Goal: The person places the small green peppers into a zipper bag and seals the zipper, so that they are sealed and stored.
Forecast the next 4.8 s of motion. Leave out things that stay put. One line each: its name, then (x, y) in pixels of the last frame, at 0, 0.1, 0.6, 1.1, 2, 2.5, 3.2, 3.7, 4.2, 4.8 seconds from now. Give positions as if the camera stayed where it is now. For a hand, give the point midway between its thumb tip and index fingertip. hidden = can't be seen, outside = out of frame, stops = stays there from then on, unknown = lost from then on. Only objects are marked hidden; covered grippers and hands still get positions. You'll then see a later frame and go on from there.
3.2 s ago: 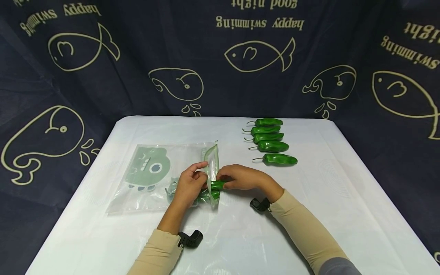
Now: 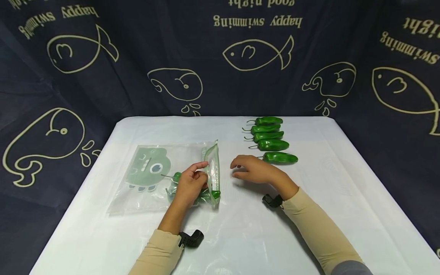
small green pepper: (280, 157) (280, 157) (277, 159) (278, 157) (276, 158) (271, 159) (260, 162) (252, 164) (246, 164) (238, 168)
right hand: (232, 173) (240, 172) (269, 162) (281, 157) (278, 158) (273, 159) (262, 162) (253, 164) (247, 165) (238, 168)

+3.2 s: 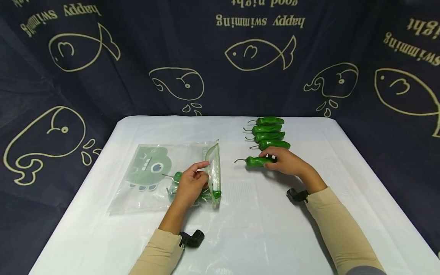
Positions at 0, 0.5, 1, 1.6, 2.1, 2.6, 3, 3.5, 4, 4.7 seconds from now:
small green pepper: (261, 162) (253, 164) (247, 164) (239, 168) (233, 170) (226, 173) (222, 175) (219, 175) stops
right hand: (263, 162) (254, 165) (248, 166) (239, 168) (233, 170) (226, 175) (223, 177) (219, 177) (221, 177) (223, 178)

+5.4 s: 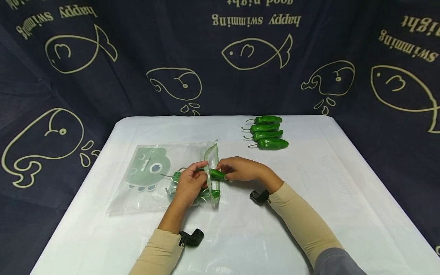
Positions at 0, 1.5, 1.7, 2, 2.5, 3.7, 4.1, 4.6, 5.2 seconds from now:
small green pepper: (212, 173) (206, 173) (206, 173) (203, 172) (199, 171) (191, 169) (186, 167) stops
right hand: (221, 176) (218, 176) (217, 177) (215, 177) (215, 178) (216, 178) (215, 178) (226, 168) (257, 155)

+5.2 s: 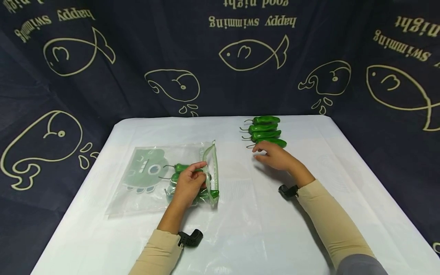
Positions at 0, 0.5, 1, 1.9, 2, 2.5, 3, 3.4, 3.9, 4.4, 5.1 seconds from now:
small green pepper: (272, 142) (270, 143) (270, 144) (268, 144) (268, 144) (266, 146) (265, 148) (260, 151) (251, 152) (239, 157) (227, 163)
right hand: (255, 155) (270, 147) (272, 146) (271, 145) (270, 145) (269, 147) (268, 148) (264, 151) (254, 153) (243, 160) (230, 165)

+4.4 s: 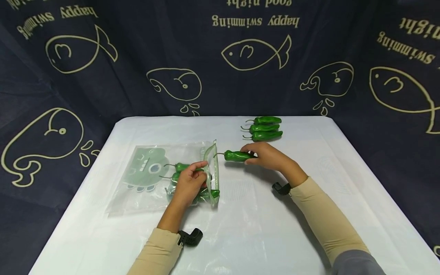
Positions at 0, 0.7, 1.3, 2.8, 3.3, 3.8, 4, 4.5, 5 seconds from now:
small green pepper: (239, 157) (227, 162) (220, 163) (212, 165) (212, 164) (209, 163) (209, 163) (206, 163) (202, 162)
right hand: (243, 160) (230, 165) (223, 167) (220, 168) (220, 167) (221, 167) (221, 168) (219, 166) (215, 165)

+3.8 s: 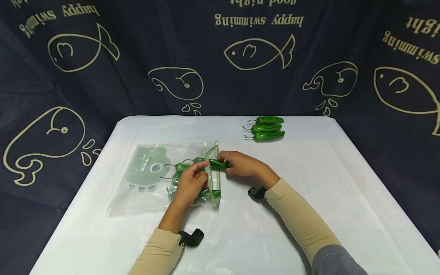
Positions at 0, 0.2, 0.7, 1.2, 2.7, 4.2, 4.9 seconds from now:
small green pepper: (211, 163) (210, 163) (208, 163) (204, 162) (193, 160) stops
right hand: (223, 168) (222, 168) (220, 166) (216, 165) (215, 169) (243, 148) (264, 136)

